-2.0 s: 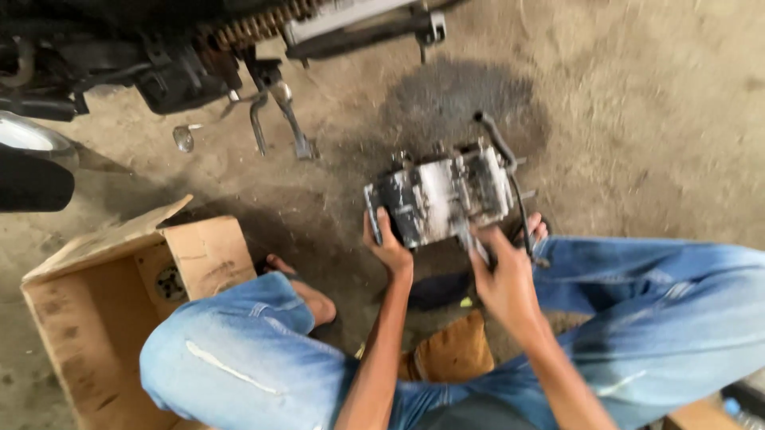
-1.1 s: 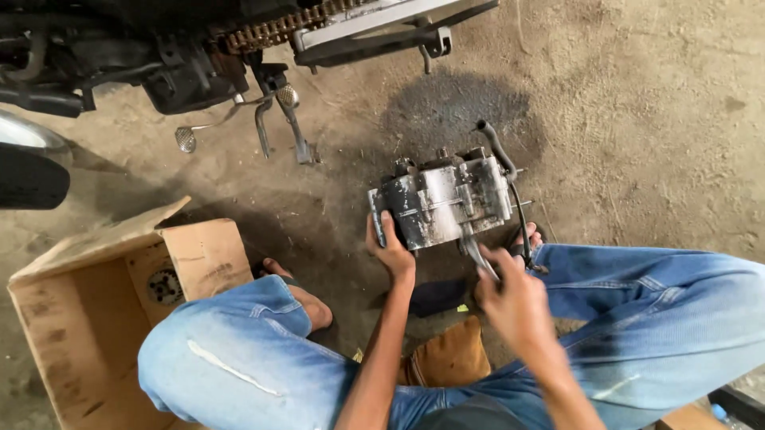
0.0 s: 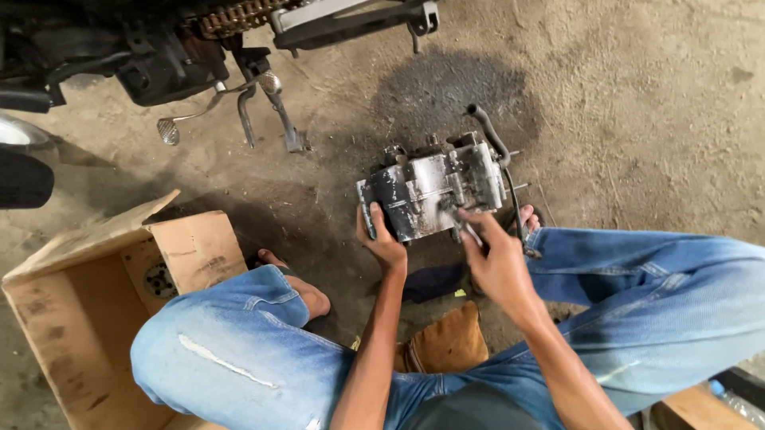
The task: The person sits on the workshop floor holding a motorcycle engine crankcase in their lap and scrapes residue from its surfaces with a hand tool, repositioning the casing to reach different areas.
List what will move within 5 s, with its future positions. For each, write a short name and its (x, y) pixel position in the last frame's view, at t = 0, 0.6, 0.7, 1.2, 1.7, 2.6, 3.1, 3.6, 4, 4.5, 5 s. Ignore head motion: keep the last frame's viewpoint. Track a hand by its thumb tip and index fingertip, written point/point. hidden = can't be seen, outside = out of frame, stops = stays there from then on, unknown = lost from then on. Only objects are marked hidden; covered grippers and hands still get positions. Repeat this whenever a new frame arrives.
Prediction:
grimy silver engine crankcase: (432, 190) (427, 199) (427, 202) (430, 203) (435, 196) (436, 201) (437, 198) (436, 199) (438, 198) (438, 196) (439, 203)
metal hand scraper: (463, 225) (476, 203) (482, 220) (482, 212) (474, 207) (475, 228) (463, 201) (466, 227) (466, 229) (464, 215) (467, 224)
left hand: (370, 210)/(364, 201) (366, 220)/(361, 210) (365, 216)/(370, 203) (369, 216)/(371, 205) (373, 212)/(377, 204) (375, 215)/(380, 203) (376, 212)/(382, 204) (376, 211)/(380, 201) (378, 212)/(381, 202) (378, 213)/(386, 204) (379, 217)/(380, 206)
right hand: (464, 234)/(465, 213) (478, 216)/(481, 188) (481, 229)/(482, 202) (480, 221)/(480, 206) (471, 213)/(474, 198) (470, 234)/(469, 219) (465, 223)/(462, 208) (464, 230)/(467, 220) (463, 232)/(464, 220) (460, 220)/(466, 217) (462, 231)/(457, 216)

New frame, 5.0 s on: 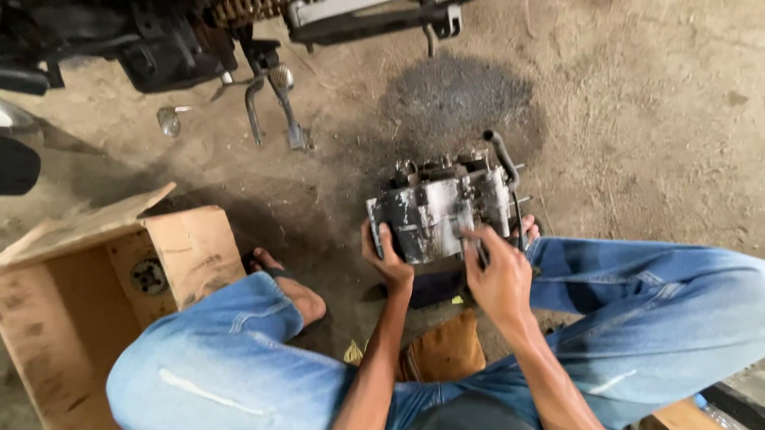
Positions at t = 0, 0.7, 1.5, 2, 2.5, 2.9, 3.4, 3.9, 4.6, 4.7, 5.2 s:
grimy silver engine crankcase: (441, 214) (436, 209) (432, 204) (435, 207) (436, 208) (433, 202) (436, 188) (435, 194) (434, 205) stops
metal hand scraper: (473, 239) (489, 205) (489, 238) (482, 217) (488, 235) (499, 242) (496, 236) (494, 221) (492, 232) (493, 227) (493, 234)
left hand: (380, 226)/(380, 214) (376, 220)/(378, 210) (370, 217)/(370, 205) (373, 219)/(374, 208) (374, 220)/(379, 211) (371, 215)/(375, 205) (373, 202)/(356, 195) (372, 208)/(376, 203) (371, 214)/(376, 205) (372, 216)/(379, 211) (378, 212)/(375, 201)
right hand: (467, 246)/(464, 230) (486, 214)/(488, 187) (485, 245)/(487, 218) (480, 228)/(483, 204) (487, 243)/(491, 214) (503, 252)/(503, 228) (495, 243)/(496, 222) (489, 229)/(493, 202) (488, 236)/(491, 212) (487, 230)/(492, 206) (490, 241)/(496, 221)

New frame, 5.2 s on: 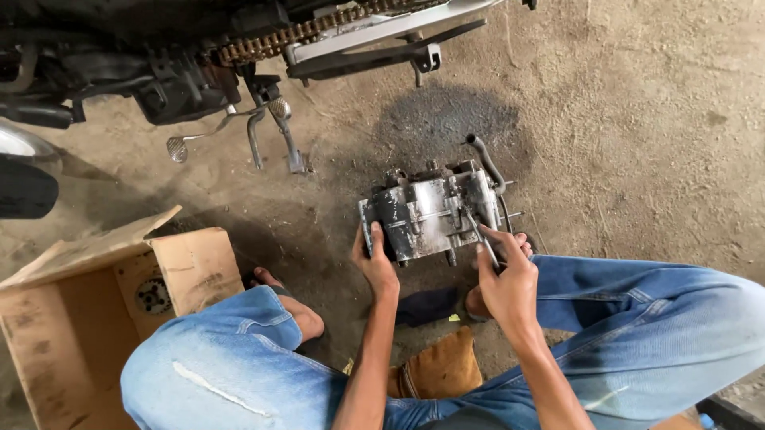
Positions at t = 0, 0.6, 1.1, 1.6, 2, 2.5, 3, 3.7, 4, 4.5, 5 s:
grimy silver engine crankcase: (430, 214) (428, 225) (427, 226) (429, 226) (432, 225) (436, 230) (437, 233) (434, 228) (432, 228) (433, 222) (431, 220)
metal hand scraper: (482, 240) (476, 219) (470, 235) (476, 215) (475, 224) (466, 252) (468, 263) (471, 238) (472, 232) (472, 262) (470, 248)
left hand: (375, 224)/(373, 215) (363, 223)/(357, 224) (365, 223)/(359, 223) (367, 222)/(360, 220) (366, 220)/(364, 220) (365, 225)/(362, 225) (365, 237)/(369, 238) (366, 234)/(366, 236) (366, 231)/(365, 235) (366, 220)/(362, 228) (364, 218)/(368, 226)
right hand: (480, 247)/(484, 228) (475, 224)/(489, 202) (475, 248)/(477, 232) (476, 222)/(486, 212) (475, 234)/(481, 218) (467, 254)/(472, 239) (466, 271)/(470, 254) (472, 247)/(476, 231) (468, 238)/(473, 224) (471, 269)/(477, 256) (470, 256)/(476, 240)

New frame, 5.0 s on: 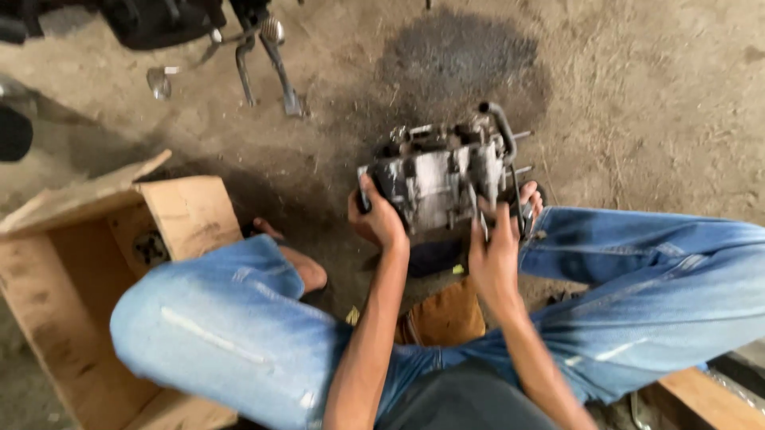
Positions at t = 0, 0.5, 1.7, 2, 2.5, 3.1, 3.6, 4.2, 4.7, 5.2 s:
metal hand scraper: (478, 213) (479, 202) (482, 248) (491, 220) (470, 186) (478, 163) (477, 168) (476, 151) (479, 170) (478, 175)
right hand: (478, 221)/(486, 204) (476, 206)/(484, 189) (489, 264)/(490, 253) (490, 233)/(497, 214) (480, 197)/(482, 181) (501, 187)/(478, 163) (483, 170)/(480, 160) (498, 167)/(471, 149) (485, 177)/(487, 166) (484, 182)/(481, 170)

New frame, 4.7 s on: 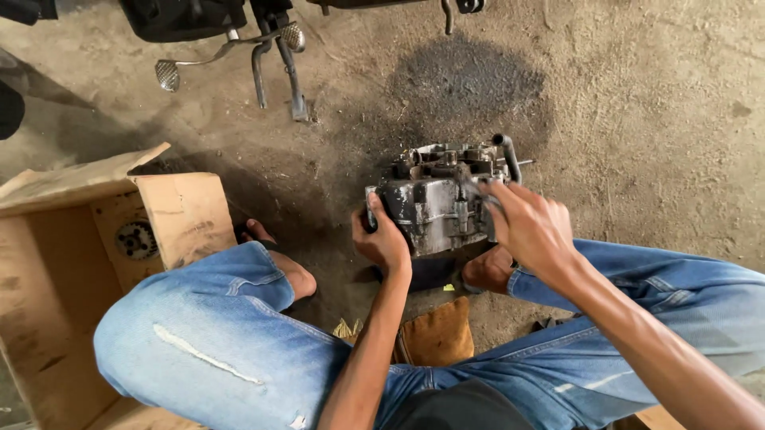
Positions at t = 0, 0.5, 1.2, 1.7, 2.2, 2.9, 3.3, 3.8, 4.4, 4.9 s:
metal hand scraper: (483, 196) (482, 200) (469, 190) (463, 193) (473, 183) (482, 203) (480, 216) (470, 192) (507, 224) (479, 214)
left hand: (371, 195)/(374, 203) (367, 199)/(357, 208) (372, 202)/(375, 209) (368, 200)/(362, 204) (371, 202)/(375, 210) (368, 210)/(357, 209) (372, 198)/(373, 207) (373, 195)/(380, 202) (375, 207)/(376, 214) (371, 207)/(375, 213)
right hand: (489, 203)/(490, 193) (487, 208)/(485, 196) (472, 198)/(474, 185) (471, 202)/(466, 187) (478, 191)/(478, 176) (483, 212)/(490, 193) (484, 222)/(488, 207) (500, 207)/(484, 191) (515, 238)/(521, 222) (479, 219)/(483, 204)

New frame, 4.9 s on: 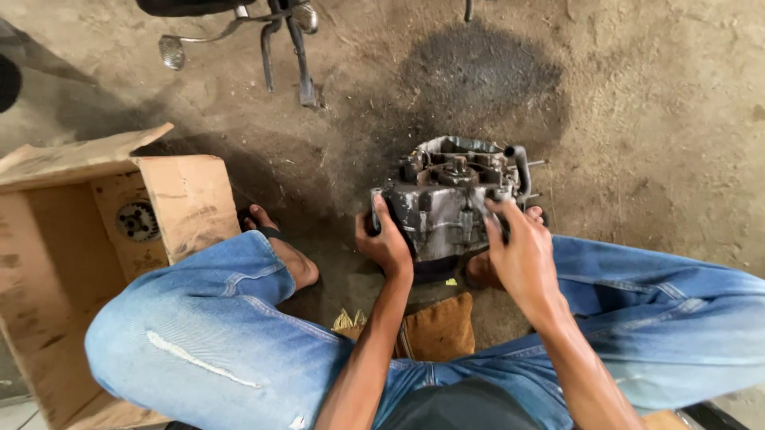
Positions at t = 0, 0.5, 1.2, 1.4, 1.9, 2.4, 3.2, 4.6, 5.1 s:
metal hand scraper: (489, 214) (521, 228) (509, 211) (500, 205) (483, 189) (497, 206) (490, 203) (505, 245) (482, 226)
left hand: (375, 198)/(379, 204) (375, 198)/(378, 203) (375, 194)/(379, 201) (374, 195)/(377, 203) (375, 196)/(379, 202) (380, 190)/(380, 195) (380, 188)/(381, 195) (392, 196)/(384, 189) (388, 200)/(383, 196)
right hand: (489, 219)/(494, 204) (526, 238)/(524, 214) (517, 217)/(513, 206) (511, 213)/(504, 199) (502, 211)/(478, 197) (511, 216)/(504, 204) (487, 211)/(492, 195) (509, 264)/(540, 225) (483, 239)/(487, 224)

